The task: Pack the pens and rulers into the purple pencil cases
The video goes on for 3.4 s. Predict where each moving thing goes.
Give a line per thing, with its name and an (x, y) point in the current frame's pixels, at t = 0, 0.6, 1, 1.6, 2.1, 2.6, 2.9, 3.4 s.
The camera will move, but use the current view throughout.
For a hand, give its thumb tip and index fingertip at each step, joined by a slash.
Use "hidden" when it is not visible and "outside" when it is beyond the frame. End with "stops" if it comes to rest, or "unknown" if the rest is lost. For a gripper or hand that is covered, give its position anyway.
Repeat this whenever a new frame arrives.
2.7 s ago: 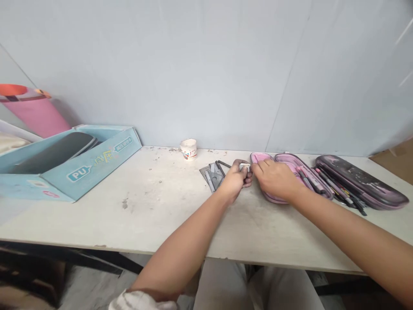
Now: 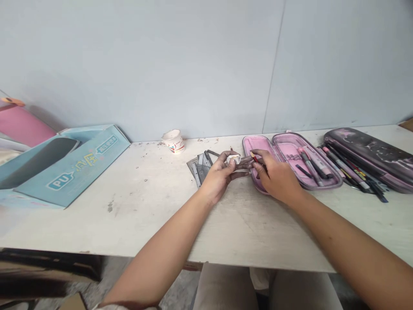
small white eraser: (234, 158) (239, 155) (285, 158) (161, 169) (131, 149) (142, 149) (148, 148) (236, 135)
left hand: (240, 159)/(237, 156) (248, 153)/(244, 152) (296, 159)/(289, 158) (168, 168)/(169, 167) (134, 153)/(137, 150) (147, 155)/(152, 150) (150, 152)/(156, 144) (236, 143)/(240, 133)
right hand: (257, 165)/(252, 152) (260, 158)/(259, 155) (314, 159)/(319, 159) (198, 156)/(201, 153) (165, 156)/(169, 154) (169, 159)/(168, 157) (175, 151)/(173, 144) (243, 142)/(240, 135)

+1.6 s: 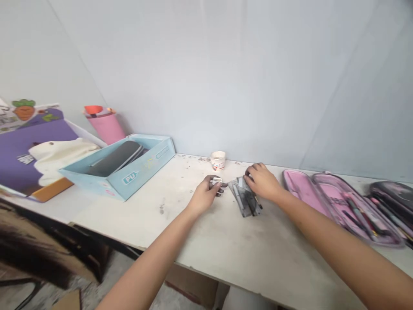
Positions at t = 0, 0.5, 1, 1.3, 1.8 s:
small white eraser: (216, 181) (193, 159) (202, 161) (208, 161) (287, 165)
left hand: (224, 182)/(222, 181) (196, 163)/(196, 161) (202, 166)/(205, 163) (210, 165)/(214, 159) (287, 172)/(290, 163)
right hand: (246, 176)/(246, 174) (214, 169)/(216, 168) (218, 173)/(215, 170) (225, 167)/(223, 160) (294, 173)/(291, 165)

